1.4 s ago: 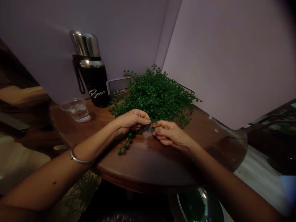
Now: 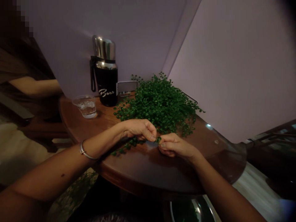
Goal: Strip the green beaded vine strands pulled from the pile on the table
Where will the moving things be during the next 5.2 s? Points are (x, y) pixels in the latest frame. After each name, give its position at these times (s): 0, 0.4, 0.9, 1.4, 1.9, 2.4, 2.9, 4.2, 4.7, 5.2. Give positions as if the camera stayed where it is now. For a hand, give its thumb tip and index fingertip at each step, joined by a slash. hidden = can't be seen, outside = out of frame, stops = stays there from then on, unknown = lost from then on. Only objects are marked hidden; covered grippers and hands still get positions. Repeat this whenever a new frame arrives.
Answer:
green beaded vine strand: (133, 142) (130, 135) (135, 139) (135, 140) (143, 135) (140, 136) (138, 135) (133, 130) (143, 130) (146, 132)
left hand: (157, 142)/(153, 141) (152, 124)/(147, 123) (158, 131)/(155, 131) (159, 134)/(156, 134) (156, 121)/(155, 123) (158, 127)/(155, 129) (154, 123)/(150, 124) (148, 119)/(147, 115) (151, 109)/(153, 114) (152, 110)/(155, 115)
right hand: (160, 146)/(164, 150) (171, 139)/(174, 144) (161, 130)/(162, 136) (171, 126)/(174, 131) (168, 129)/(166, 125) (156, 128)/(160, 135) (162, 134)/(170, 142) (150, 136)/(153, 142) (152, 130)/(152, 136) unknown

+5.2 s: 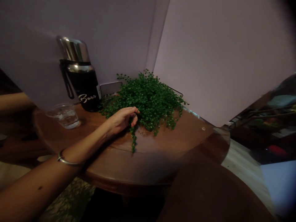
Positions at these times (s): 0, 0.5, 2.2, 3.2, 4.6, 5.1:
green beaded vine strand: (133, 132) hidden (127, 107) hidden (99, 143) (100, 144)
left hand: (136, 109)/(140, 114) (131, 100)/(139, 111) (126, 94)/(122, 92) unknown

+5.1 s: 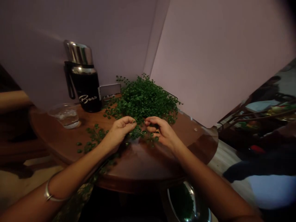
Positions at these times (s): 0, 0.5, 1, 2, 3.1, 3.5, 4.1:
green beaded vine strand: (104, 142) (101, 144) (102, 149) (105, 149) (106, 154) stops
left hand: (137, 125)/(134, 126) (139, 133)/(135, 126) (138, 134)/(136, 136) (140, 134)/(138, 135) (141, 137)/(141, 137) (142, 133)/(141, 136) (140, 135)/(136, 139)
right hand: (150, 119)/(150, 119) (134, 127)/(139, 134) (141, 129)/(145, 134) (139, 128)/(140, 134) (140, 129)/(142, 135) (142, 124)/(145, 130) (147, 121)/(145, 130)

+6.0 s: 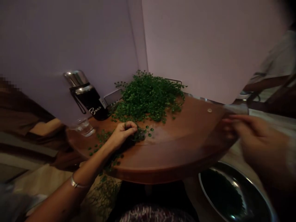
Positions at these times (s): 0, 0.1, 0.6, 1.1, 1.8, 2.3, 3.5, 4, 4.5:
left hand: (138, 129)/(137, 131) (139, 130)/(137, 132) (135, 126)/(133, 129) (134, 125)/(131, 131) (130, 123)/(128, 129) (127, 125)/(124, 129) (130, 129)/(129, 132) (125, 120)/(124, 123) (126, 123)/(126, 120)

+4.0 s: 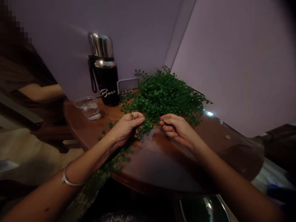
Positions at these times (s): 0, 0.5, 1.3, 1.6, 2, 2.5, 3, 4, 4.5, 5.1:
green beaded vine strand: (120, 153) (119, 155) (118, 155) (115, 157) (116, 155) (113, 159) (117, 157) (115, 158) (117, 157) (117, 156)
left hand: (148, 119)/(143, 121) (148, 123)/(146, 118) (148, 127)/(146, 126) (145, 124)/(144, 122) (146, 125)/(147, 123) (146, 126)/(147, 123) (149, 134)/(149, 128) (148, 133)/(149, 128) (151, 135)/(149, 128) (148, 130)/(148, 131)
right hand: (163, 119)/(163, 119) (148, 133)/(149, 138) (159, 122)/(162, 124) (179, 118)/(178, 118) (148, 129)/(150, 131) (137, 141)/(140, 141) (147, 134)/(148, 137) (159, 125)/(159, 124) (150, 135)/(154, 138) (167, 120)/(168, 121)

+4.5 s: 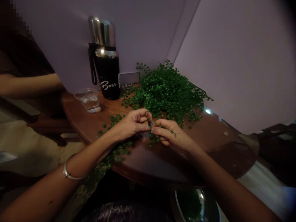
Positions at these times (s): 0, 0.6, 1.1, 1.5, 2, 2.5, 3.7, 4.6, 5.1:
green beaded vine strand: (119, 150) (120, 149) (118, 150) (119, 151) (118, 153) (119, 151) (119, 151) (116, 144) hidden
left hand: (154, 129)/(152, 122) (151, 124)/(150, 125) (152, 123)/(150, 124) (156, 127)/(154, 129) (155, 129)/(151, 130) (154, 127)/(153, 126) (152, 123)/(149, 124) (143, 118)/(142, 119) unknown
right hand: (153, 128)/(156, 132) (170, 115)/(171, 115) (154, 128)/(158, 131) (157, 120)/(161, 125) (176, 108)/(179, 114) (160, 119)/(157, 128) (169, 112)/(165, 121) (265, 144)/(263, 144) unknown

